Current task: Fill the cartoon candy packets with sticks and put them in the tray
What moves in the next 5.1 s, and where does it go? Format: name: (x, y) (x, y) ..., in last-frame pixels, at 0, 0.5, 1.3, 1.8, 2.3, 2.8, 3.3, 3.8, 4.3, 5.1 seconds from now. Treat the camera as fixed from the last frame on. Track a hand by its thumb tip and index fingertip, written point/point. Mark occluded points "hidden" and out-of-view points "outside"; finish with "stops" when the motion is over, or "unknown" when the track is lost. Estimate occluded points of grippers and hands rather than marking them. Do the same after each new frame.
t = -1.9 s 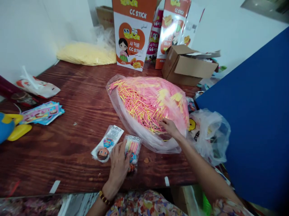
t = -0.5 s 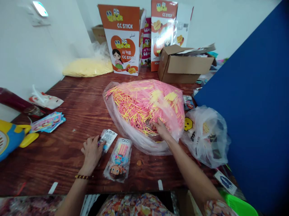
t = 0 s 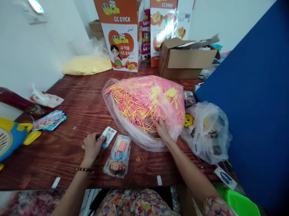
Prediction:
cartoon candy packet: (105, 140) (104, 140) (102, 143) (99, 144) (97, 145) (96, 144) (96, 144) (109, 144) (126, 143) (132, 138)
bunch of pink and yellow sticks: hidden hidden hidden hidden hidden hidden (153, 121) (147, 122) (140, 123) (143, 120)
left hand: (103, 136)/(100, 135) (103, 135)/(99, 135) (100, 135)/(100, 136) (97, 135)/(97, 133) (96, 134)/(97, 134) (97, 134)/(97, 133) (99, 132)/(97, 133) (114, 131)/(112, 132) (133, 130)/(130, 136) (135, 128)/(136, 133)
right hand: (154, 121)/(153, 121) (156, 119)/(153, 119) (153, 127)/(152, 127) (152, 118)/(150, 120) (149, 121)/(150, 123) (148, 122)/(148, 122) (150, 119)/(149, 119) (144, 120)/(144, 121) (137, 126)/(138, 128) (145, 115)/(138, 118)

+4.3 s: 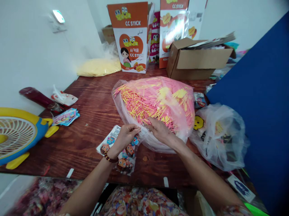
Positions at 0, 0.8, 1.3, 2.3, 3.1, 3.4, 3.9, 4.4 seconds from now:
cartoon candy packet: (134, 141) (140, 137) (142, 135) (133, 132) (138, 130) (139, 132) stops
bunch of pink and yellow sticks: (149, 122) (152, 120) (146, 125) (138, 125) (140, 123) (141, 125) (144, 127) (143, 126)
left hand: (142, 129)/(139, 135) (143, 127)/(144, 132) (144, 124)/(146, 126) (133, 121)/(136, 121) (142, 129)/(143, 127) (144, 131)/(142, 133) (145, 132)/(142, 137) (145, 131)/(142, 135)
right hand: (146, 125)/(147, 127) (154, 115)/(148, 117) (148, 115)/(143, 118) (142, 120)/(143, 124) (141, 124)/(144, 126) (147, 117)/(146, 116) (148, 120)/(146, 122) (144, 118)/(145, 120)

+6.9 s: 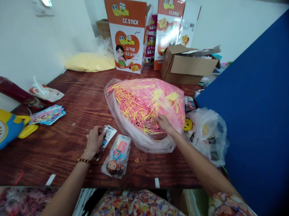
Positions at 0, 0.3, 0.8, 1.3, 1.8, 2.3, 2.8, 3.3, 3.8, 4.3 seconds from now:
cartoon candy packet: (104, 140) (103, 141) (98, 140) (119, 141) (130, 144) (141, 141) (141, 140) (141, 132) (114, 159) (116, 155)
bunch of pink and yellow sticks: hidden hidden (154, 123) (154, 117) (148, 122) (159, 118) (147, 131) (142, 131) (118, 148) (119, 147)
left hand: (105, 131)/(103, 130) (102, 130)/(101, 129) (98, 127)/(98, 127) (126, 126)/(124, 127) (136, 129)/(133, 136) (139, 128)/(140, 134) (142, 126)/(143, 127) (139, 124)/(141, 123) (119, 137)/(121, 138) (115, 141)/(116, 140)
right hand: (153, 117)/(156, 121) (150, 123)/(154, 125) (149, 123)/(148, 123) (148, 117)/(148, 117) (141, 123)/(142, 124) (155, 113)/(152, 112) (148, 119)/(145, 109) (148, 126)/(149, 128) (128, 138)/(129, 142) (149, 127)/(148, 129)

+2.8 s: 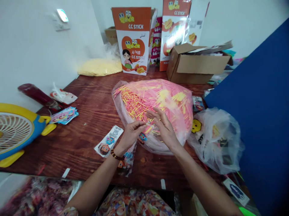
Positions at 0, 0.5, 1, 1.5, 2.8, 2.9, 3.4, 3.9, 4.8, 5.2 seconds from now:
cartoon candy packet: (143, 136) (142, 130) (118, 155) (121, 152) (117, 153) (117, 153) (117, 153) (117, 153) (117, 153) hidden
cartoon candy packet: (108, 141) (108, 141) (108, 141) (108, 141) (112, 137) (111, 137) (110, 139) (106, 138) (124, 139) (135, 146)
bunch of pink and yellow sticks: (149, 128) (144, 128) (123, 144) (125, 144) (121, 144) (121, 144) (121, 144) (121, 144) hidden hidden
bunch of pink and yellow sticks: hidden hidden hidden hidden hidden hidden hidden (161, 121) (163, 121) (152, 123)
left hand: (147, 126)/(148, 127) (144, 124)/(146, 122) (125, 137)/(127, 138) (122, 141)/(122, 139) (115, 132)/(112, 128) (114, 132)/(111, 128) (110, 129)/(110, 130) (105, 125)/(106, 125) (124, 126)/(122, 126) (142, 131)/(140, 134)
right hand: (153, 118)/(149, 109) (153, 125)/(153, 128) (133, 137)/(134, 141) (155, 127)/(153, 129) (169, 125)/(165, 125) (169, 126)/(165, 125) (159, 120)/(160, 120) (158, 120)/(161, 123) (160, 118)/(159, 119) (148, 126)/(148, 126)

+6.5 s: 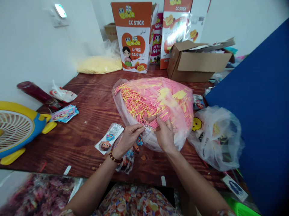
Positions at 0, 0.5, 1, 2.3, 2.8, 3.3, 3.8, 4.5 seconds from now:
cartoon candy packet: (141, 137) (143, 136) (142, 130) (142, 130) (142, 131) (141, 131) stops
bunch of pink and yellow sticks: (157, 119) (149, 126) (145, 124) (144, 127) (144, 128) (143, 127) (143, 128) (140, 126)
left hand: (145, 128)/(145, 133) (147, 124)/(147, 125) (144, 121)/(144, 120) (144, 122)/(146, 125) (145, 121)/(147, 124) (145, 120)/(146, 124) (144, 121)/(146, 123) (145, 124)/(143, 124)
right hand: (157, 117)/(151, 116) (152, 116)/(146, 116) (153, 117)/(152, 119) (152, 118)/(150, 120) (153, 120)/(150, 123) (149, 120)/(146, 122) (149, 119)/(150, 121) (147, 124)/(148, 123)

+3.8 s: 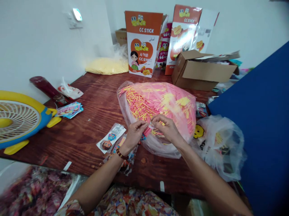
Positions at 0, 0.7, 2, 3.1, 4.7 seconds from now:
cartoon candy packet: (145, 134) (143, 133) (145, 135) (119, 149) (129, 153)
bunch of pink and yellow sticks: (147, 130) (144, 128) (147, 127) (121, 143) (129, 148)
left hand: (148, 124)/(149, 126) (149, 126)/(147, 126) (149, 130)/(147, 130) (119, 145)/(118, 139) (130, 153)/(127, 142)
right hand: (154, 122)/(154, 124) (151, 127)/(151, 126) (148, 131)/(151, 134) (126, 147)/(126, 153) (133, 157)/(133, 152)

